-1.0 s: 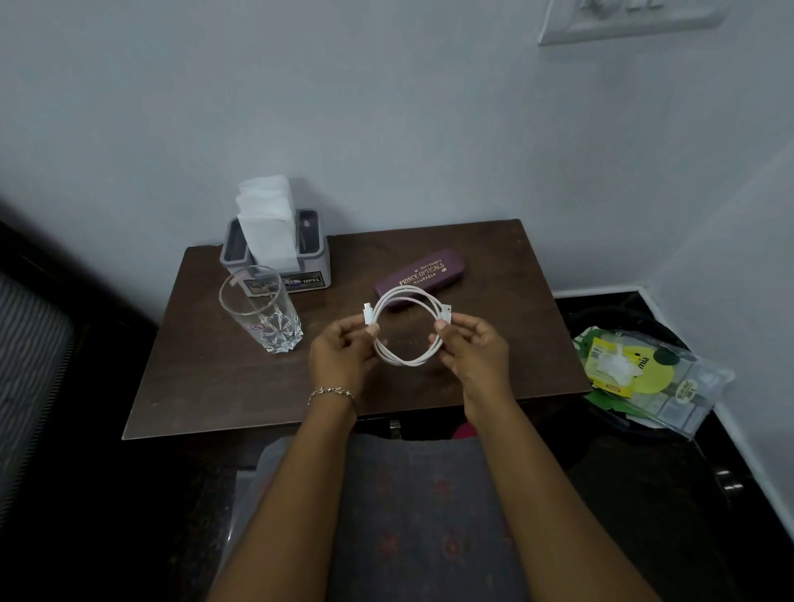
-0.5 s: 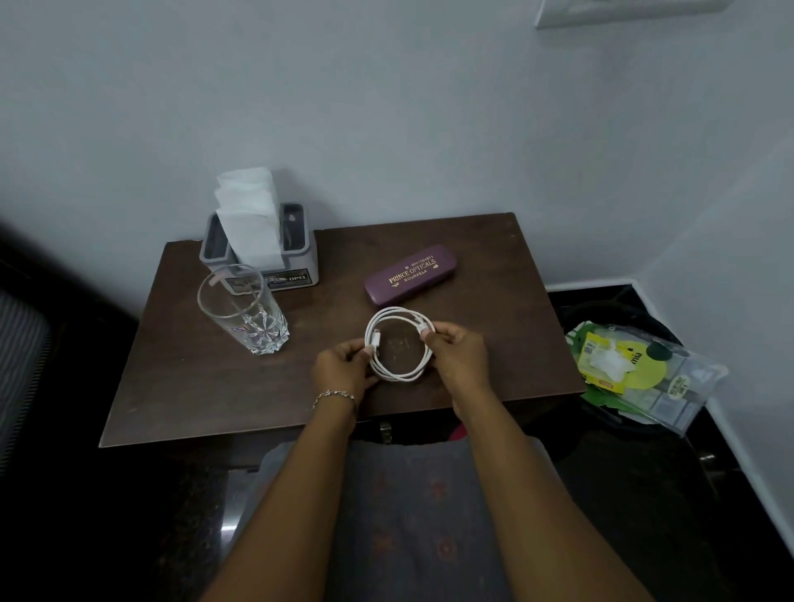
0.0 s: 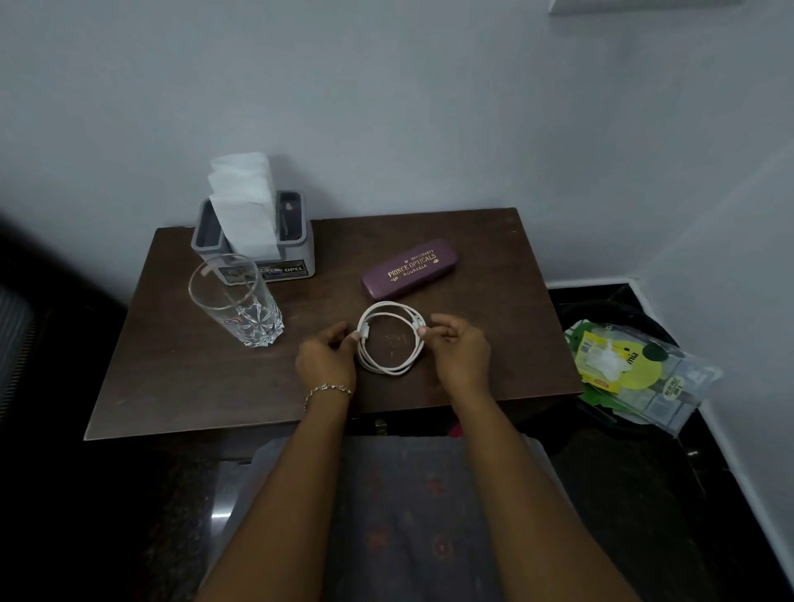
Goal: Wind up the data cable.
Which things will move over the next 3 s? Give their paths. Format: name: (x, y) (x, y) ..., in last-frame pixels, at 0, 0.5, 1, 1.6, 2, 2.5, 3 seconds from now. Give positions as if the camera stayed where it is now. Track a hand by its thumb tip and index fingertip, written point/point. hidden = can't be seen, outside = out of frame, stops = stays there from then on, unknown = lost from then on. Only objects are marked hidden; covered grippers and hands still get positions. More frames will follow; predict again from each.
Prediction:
coiled white data cable: (391, 338) (391, 340) (391, 340) (391, 340) (391, 337) (395, 311) (399, 304)
maroon eyeglass case: (409, 268) (409, 268) (398, 248) (390, 229) stops
left hand: (358, 333)/(348, 326) (387, 289)/(350, 277) (379, 269)/(347, 241) (357, 251)/(336, 222) (392, 376)/(356, 325) (405, 349)/(358, 276) (402, 329)/(366, 279)
right hand: (420, 329)/(431, 317) (443, 278)/(467, 257) (419, 252)/(440, 235) (414, 238)/(441, 225) (406, 350)/(418, 323) (416, 322)/(421, 292) (416, 315)/(423, 285)

